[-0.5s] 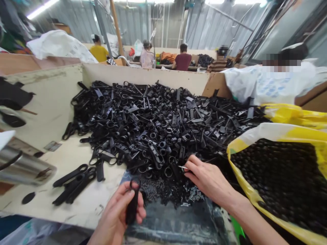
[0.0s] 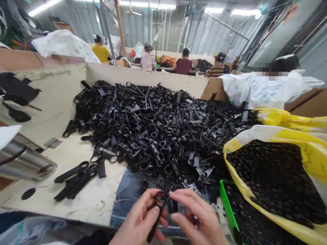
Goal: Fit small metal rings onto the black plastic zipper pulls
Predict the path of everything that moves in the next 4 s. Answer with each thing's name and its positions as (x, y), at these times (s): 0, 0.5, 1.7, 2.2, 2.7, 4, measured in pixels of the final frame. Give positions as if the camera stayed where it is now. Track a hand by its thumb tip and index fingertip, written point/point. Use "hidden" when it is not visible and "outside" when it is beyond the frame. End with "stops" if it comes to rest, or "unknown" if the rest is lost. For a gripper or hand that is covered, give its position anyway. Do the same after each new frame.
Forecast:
black plastic zipper pull: (156, 216) (161, 216) (163, 228) (158, 225) (157, 229) (131, 207)
thin metal pin tool: hidden hidden hidden (182, 209) (172, 209) (168, 200)
small round black insert: (173, 205) (167, 212) (170, 218) (165, 218) (161, 219) hidden
left hand: (162, 200)/(162, 196) (162, 223)/(165, 202) (167, 224)/(173, 212) (158, 239)/(164, 218) (166, 238)/(165, 223) (148, 197)/(145, 206)
right hand: (176, 209)/(171, 195) (173, 216)/(167, 204) (176, 215)/(173, 194) (169, 213)/(162, 209) (164, 210)/(156, 210) (168, 197)/(165, 204)

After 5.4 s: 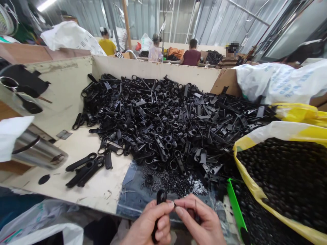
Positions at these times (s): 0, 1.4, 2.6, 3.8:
black plastic zipper pull: (159, 214) (162, 205) (161, 203) (171, 203)
thin metal pin tool: (196, 206) (173, 206) hidden (221, 177)
left hand: (173, 202)/(163, 214) (162, 207)/(160, 194) (167, 201)/(169, 203) (177, 193)/(176, 188)
right hand: (178, 208)/(173, 208) (171, 206)/(168, 205) unknown

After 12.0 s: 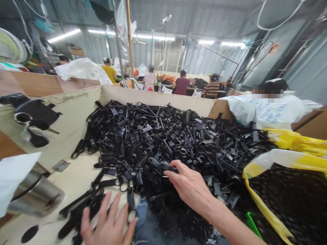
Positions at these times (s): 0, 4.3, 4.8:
black plastic zipper pull: hidden (194, 236) (203, 239)
left hand: (129, 215)/(132, 206) outside (202, 236)/(201, 243)
right hand: (174, 176)/(165, 175) (235, 235)/(228, 234) (234, 221)/(225, 222)

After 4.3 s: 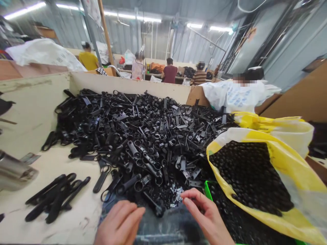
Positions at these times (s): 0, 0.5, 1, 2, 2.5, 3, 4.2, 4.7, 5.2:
black plastic zipper pull: (152, 203) (160, 204) (139, 174) (106, 226) (142, 233) (146, 233) (150, 235) (152, 232) (152, 244)
small round black insert: hidden hidden hidden hidden (157, 225) (163, 223) (156, 228) (156, 225) (156, 240)
left hand: (132, 214)/(142, 211) (158, 202)/(159, 207) (147, 169)/(144, 171) (125, 209)/(122, 211) (153, 217)/(156, 222) (156, 215)/(157, 218) (156, 243)/(159, 231) (156, 236)/(158, 232) outside/(159, 236)
right hand: (185, 198)/(181, 198) (186, 188)/(181, 190) (178, 171)/(177, 176) (136, 203)/(137, 198) (158, 232)/(154, 215) (176, 224)/(167, 216) (161, 227)/(157, 225) unknown

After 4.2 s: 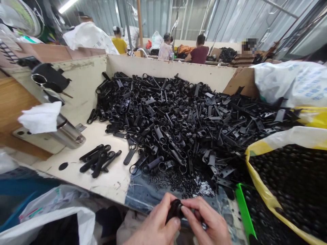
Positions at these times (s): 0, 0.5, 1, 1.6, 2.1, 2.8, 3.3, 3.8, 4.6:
black plastic zipper pull: (173, 212) (174, 210) (174, 220) (160, 220) (159, 221) (150, 196) (144, 193) (150, 197) (144, 191)
thin metal pin tool: hidden hidden hidden (188, 208) (187, 213) (177, 194) (175, 190) (180, 196) (183, 197)
small round black insert: (179, 208) (178, 206) (178, 218) (167, 212) hidden hidden hidden hidden hidden
left hand: (177, 220)/(180, 211) (179, 215)/(180, 212) (168, 225)/(180, 215) (169, 231)/(170, 221) (159, 231)/(162, 212) (148, 192)/(152, 197) (152, 190)/(147, 200) (157, 192)/(155, 200) (158, 186)/(156, 196)

